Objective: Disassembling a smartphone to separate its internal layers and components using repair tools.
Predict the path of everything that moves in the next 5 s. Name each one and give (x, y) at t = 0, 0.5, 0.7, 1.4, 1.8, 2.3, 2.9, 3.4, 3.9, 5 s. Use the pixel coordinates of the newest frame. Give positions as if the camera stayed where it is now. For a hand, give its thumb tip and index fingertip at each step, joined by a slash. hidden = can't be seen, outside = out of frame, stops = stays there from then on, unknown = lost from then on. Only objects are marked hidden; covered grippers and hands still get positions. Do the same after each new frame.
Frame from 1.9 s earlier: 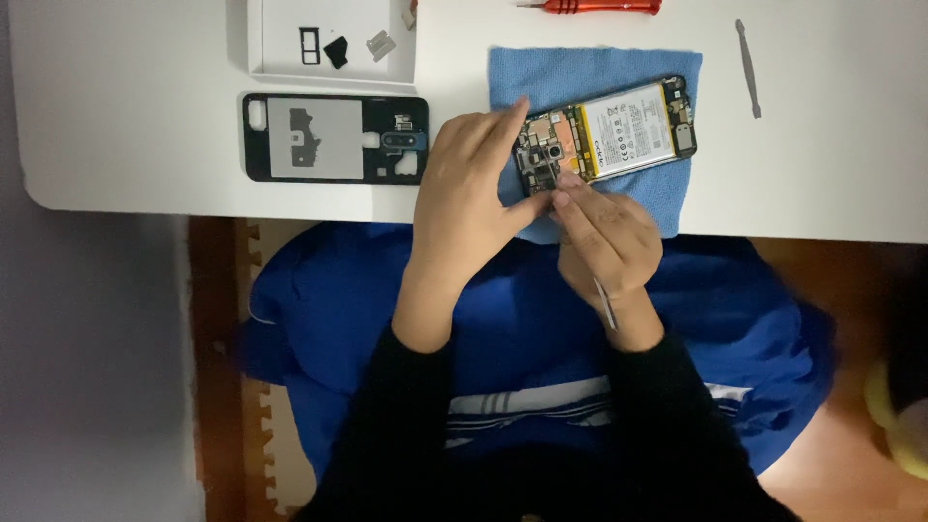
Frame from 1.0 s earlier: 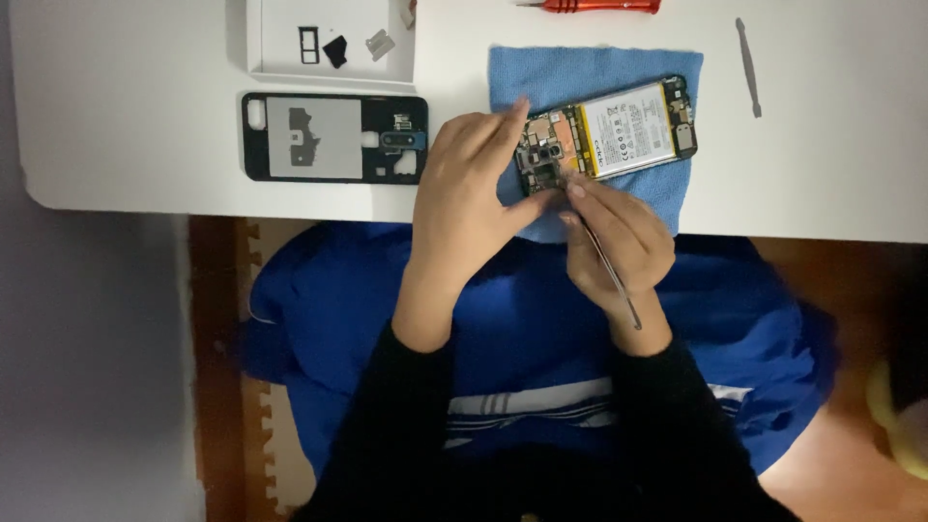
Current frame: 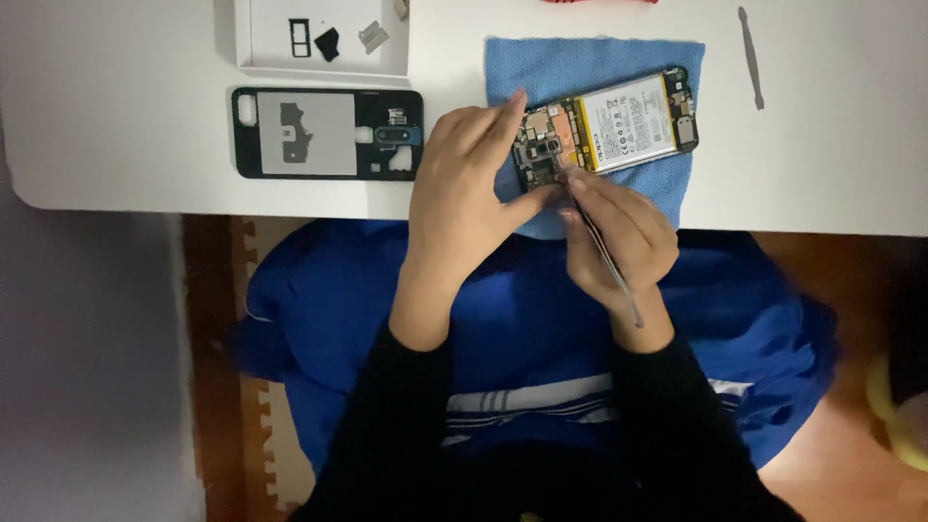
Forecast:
metal tweezers: (599, 244) (587, 250) (587, 252) (597, 244) (598, 247) (594, 247) (569, 252) (572, 248) (590, 256) (478, 96)
larger square camera module: (551, 145) (551, 145) (551, 145) (551, 145) (551, 145) (551, 145) (552, 145) (559, 120) (554, 140) (394, 43)
left hand: (554, 185)/(521, 92) (554, 179)/(524, 94) (554, 181)/(524, 96) (558, 185)/(523, 93) (558, 185)/(524, 93) (557, 185)/(523, 93) (546, 182)/(521, 94) (550, 178)/(523, 92) (559, 184)/(522, 92) (544, 190)/(515, 131)
right hand: (566, 208)/(574, 187) (562, 200)/(566, 189) (572, 205)/(564, 193) (561, 203)/(574, 188) (562, 199)/(575, 191) (561, 202)/(571, 190) (556, 206)/(546, 197) (569, 212)/(557, 193) (581, 206)/(571, 197) (424, 85)/(413, 60)

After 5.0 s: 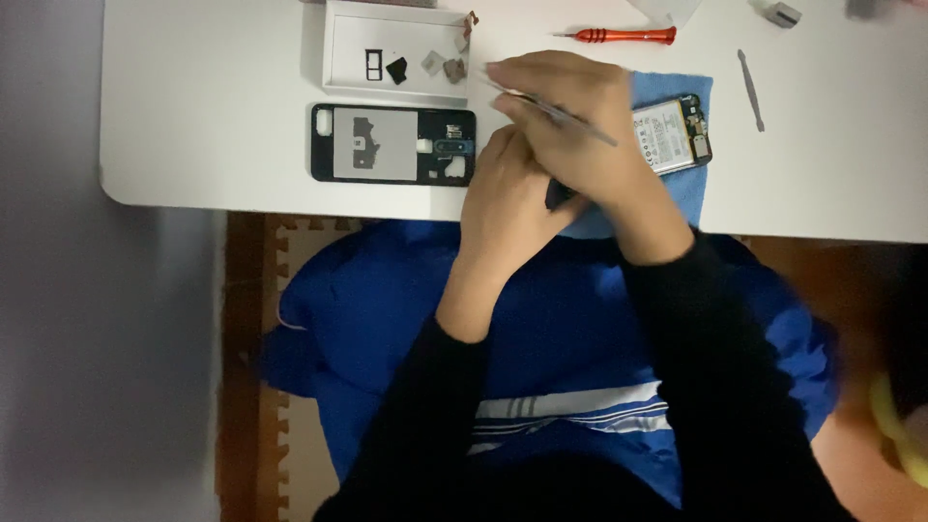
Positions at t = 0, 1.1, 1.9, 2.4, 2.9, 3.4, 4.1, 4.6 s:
metal tweezers: (542, 104) (679, 199) (643, 231) (621, 227) (646, 219) (636, 214) (532, 130) (764, 179)
small narrow camera module: (575, 161) (575, 161) (576, 159) (591, 120) (590, 118) (588, 119) (443, 82) (432, 79)
left hand: (584, 193)/(560, 141) (597, 190)/(563, 123) (585, 183)/(562, 123) (579, 186)/(563, 125) (590, 187)/(564, 124) (588, 188)/(563, 126) (562, 184)/(553, 147) (586, 200)/(558, 127)
right hand: (497, 96)/(492, 74) (627, 186)/(621, 164) (617, 197)/(599, 190) (600, 204)/(593, 195) (614, 191)/(626, 170) (615, 187)/(609, 171) (505, 110)/(478, 100) (699, 161)/(690, 146)

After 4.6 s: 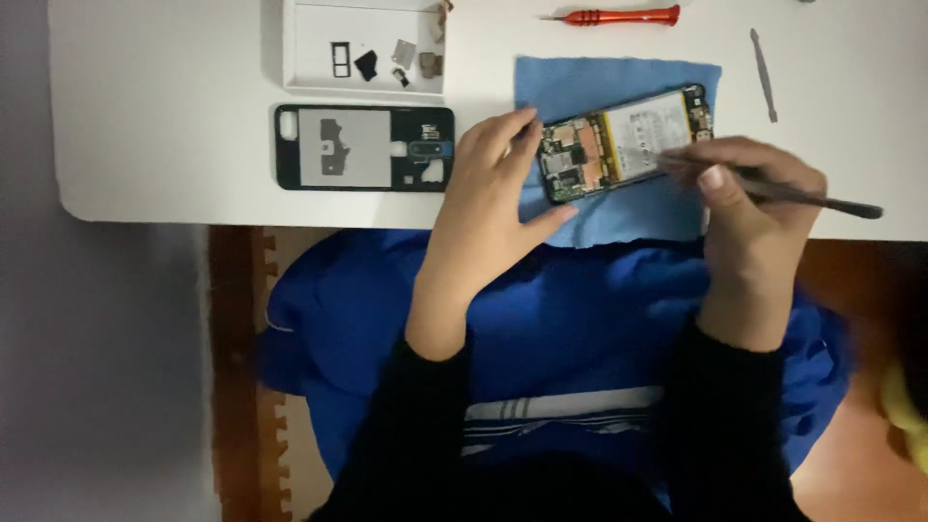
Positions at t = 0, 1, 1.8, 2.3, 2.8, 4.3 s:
metal tweezers: (768, 188) (788, 172) (765, 207) (690, 225) (684, 218) (675, 231)
left hand: (574, 205)/(542, 125) (576, 199)/(539, 118) (590, 192)/(553, 114) stops
right hand: (696, 168)/(688, 148) (726, 169)/(675, 192) (691, 193)/(688, 176) (634, 199)/(648, 174) (628, 190)/(640, 169) (625, 189)/(636, 170)

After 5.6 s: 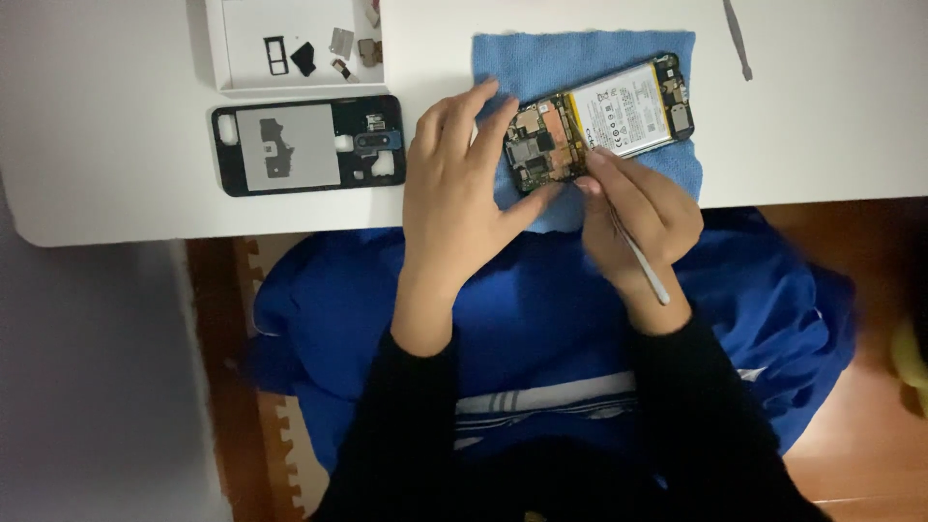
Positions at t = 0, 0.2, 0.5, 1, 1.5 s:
metal tweezers: (624, 232) (631, 226) (627, 226) (600, 235) (584, 239)
right hand: (585, 182)/(593, 160) (587, 180)/(595, 157) (585, 173)/(593, 157) (574, 174)/(584, 163) (566, 178)/(574, 167)

